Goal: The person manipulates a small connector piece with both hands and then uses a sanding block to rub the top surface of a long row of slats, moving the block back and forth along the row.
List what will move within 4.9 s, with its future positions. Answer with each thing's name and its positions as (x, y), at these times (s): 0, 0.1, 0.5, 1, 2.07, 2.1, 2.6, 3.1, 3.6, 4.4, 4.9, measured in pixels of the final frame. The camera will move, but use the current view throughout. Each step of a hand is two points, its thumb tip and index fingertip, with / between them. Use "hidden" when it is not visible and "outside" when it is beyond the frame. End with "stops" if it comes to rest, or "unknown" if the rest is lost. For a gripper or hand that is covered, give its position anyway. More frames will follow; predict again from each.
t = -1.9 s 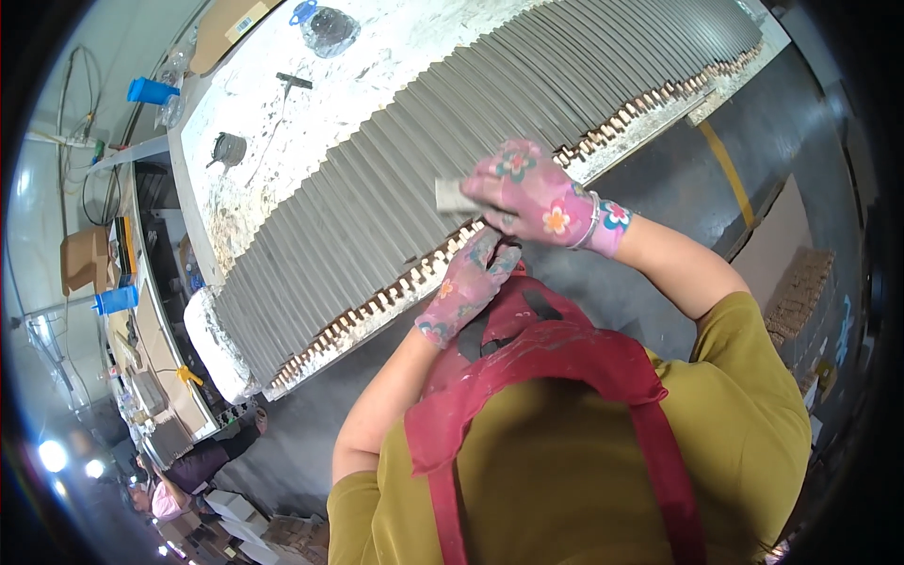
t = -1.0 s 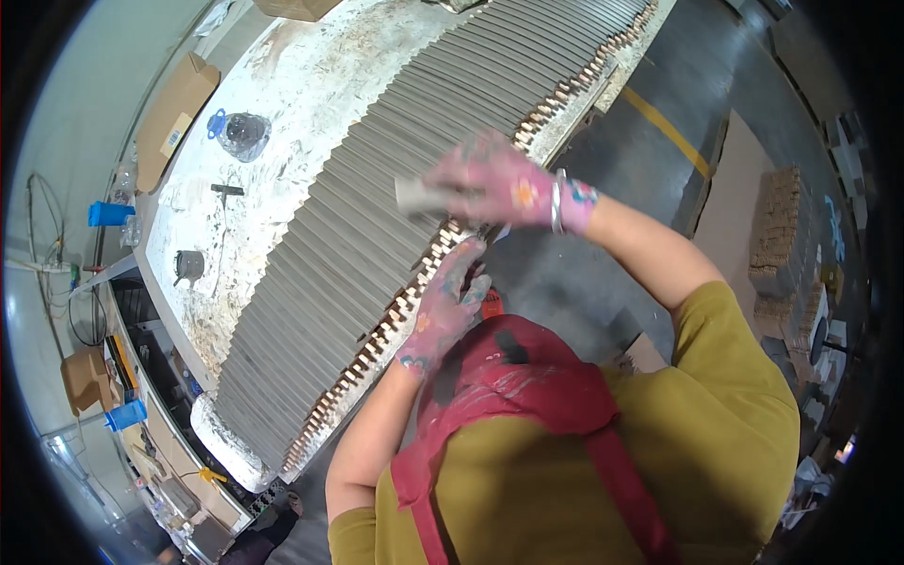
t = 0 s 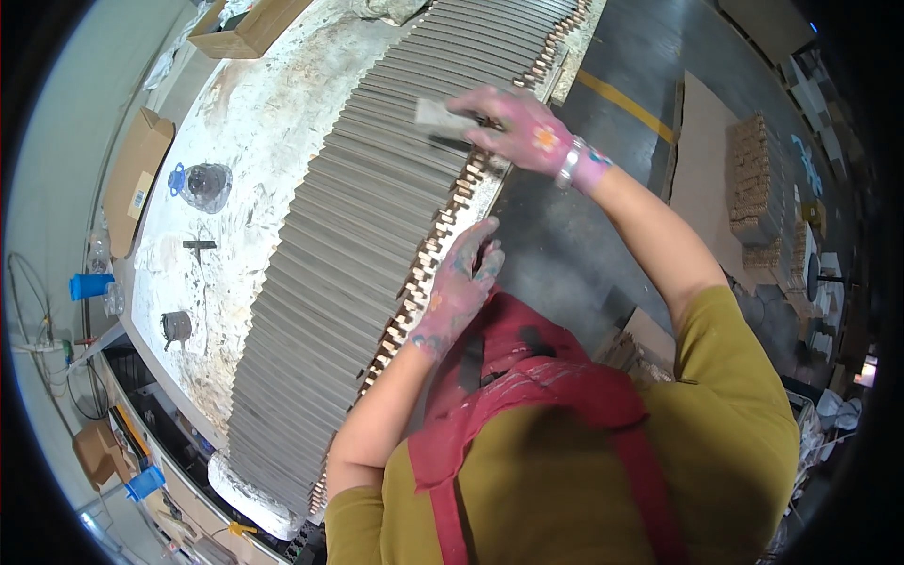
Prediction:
gray sanding block: (444, 117) (425, 126) (432, 95) (471, 138) (478, 75) (487, 90) (521, 71) (511, 51) (491, 31) (511, 34) (500, 1)
left hand: (496, 258)/(492, 223) (494, 244)/(487, 209) (513, 208)/(495, 187) (508, 183)/(486, 169) (540, 146)/(517, 121) (535, 149)/(512, 125) (539, 132)/(528, 121) (554, 109)/(538, 104) (558, 102)/(545, 97) (567, 77)/(551, 70) (572, 73)/(553, 67)
right hand: (467, 139)/(453, 112) (448, 146)/(433, 120) (460, 107)/(442, 88) (497, 136)/(471, 124) (504, 76)/(479, 60) (515, 90)/(489, 75) (543, 66)/(520, 54) (537, 58)/(514, 45) (518, 40)/(499, 31) (535, 47)/(518, 33) (522, 12)/outside

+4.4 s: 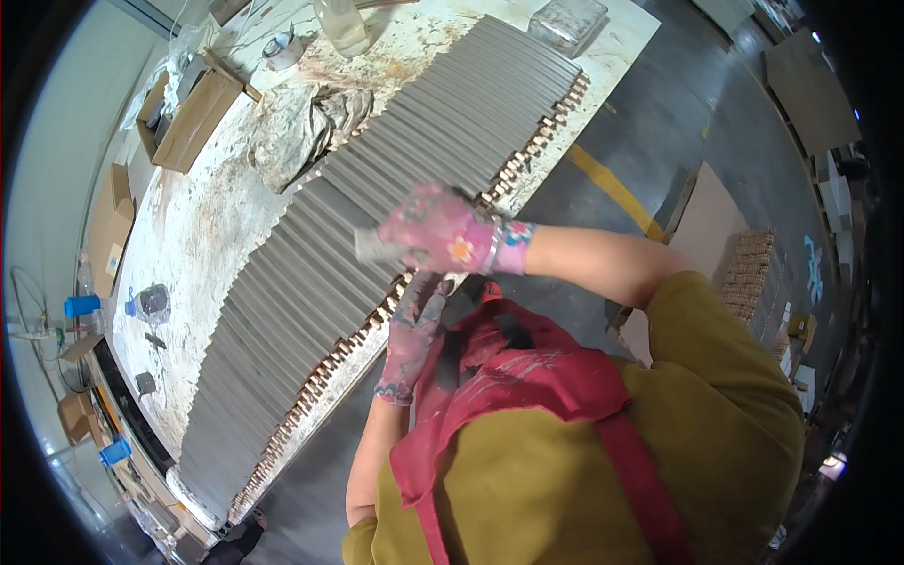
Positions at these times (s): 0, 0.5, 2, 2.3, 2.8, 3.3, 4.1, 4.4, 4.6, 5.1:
gray sanding block: (379, 246) (364, 203) (457, 185) (485, 188) (507, 106) (530, 120) (576, 94) (582, 99) (546, 47) (448, 101)
left hand: (441, 302)/(436, 275) (449, 298)/(442, 269) (492, 250)/(481, 219) (496, 244)/(484, 214) (519, 236)/(516, 206) (569, 185)/(558, 160) (590, 143)/(580, 126) (586, 140)/(576, 127) (587, 149)/(578, 138) (466, 252)/(459, 241)
right hand: (408, 261)/(388, 244) (394, 218)/(369, 196) (482, 185)/(464, 167) (506, 183)/(486, 166) (530, 133)/(513, 111) (555, 128)/(533, 112) (592, 97)/(573, 78) (601, 98)/(581, 83) (576, 60)/(554, 43) (481, 100)/(452, 87)

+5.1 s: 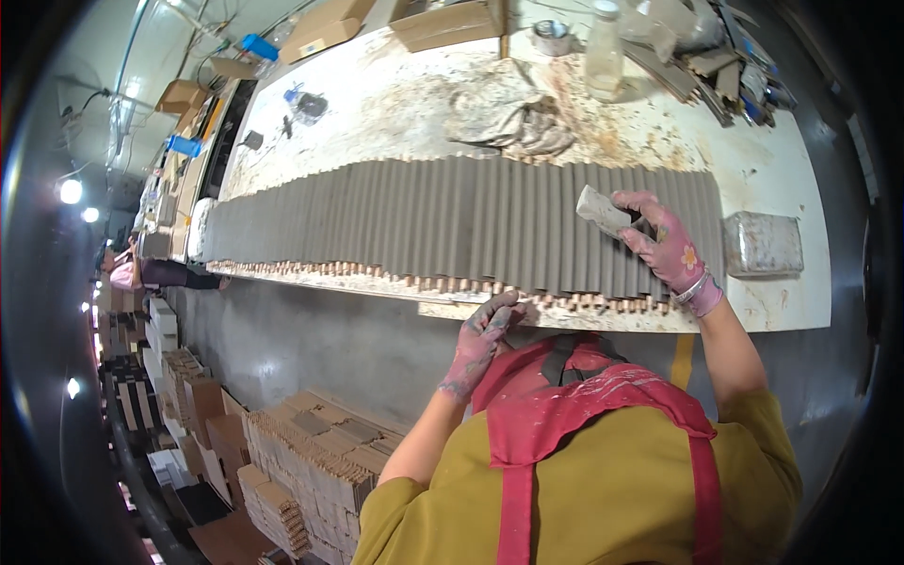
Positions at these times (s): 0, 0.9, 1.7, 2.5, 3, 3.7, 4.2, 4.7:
gray sanding block: (603, 212) (418, 149) (405, 144) (369, 161) (319, 172) (278, 185) (268, 175) (283, 139)
left hand: (508, 310)/(516, 298) (365, 330)/(373, 319) (383, 316)/(390, 308) (259, 295)/(261, 292) (241, 277)/(251, 270) (274, 279)/(269, 278) (269, 281)/(269, 282) (247, 276)/(253, 272)
right hand: (624, 237)/(618, 205) (429, 151)/(429, 131) (428, 144)/(398, 135) (383, 159)/(369, 146) (331, 176)/(322, 163) (286, 184)/(279, 175) (273, 175)/(268, 166) (280, 144)/(288, 137)

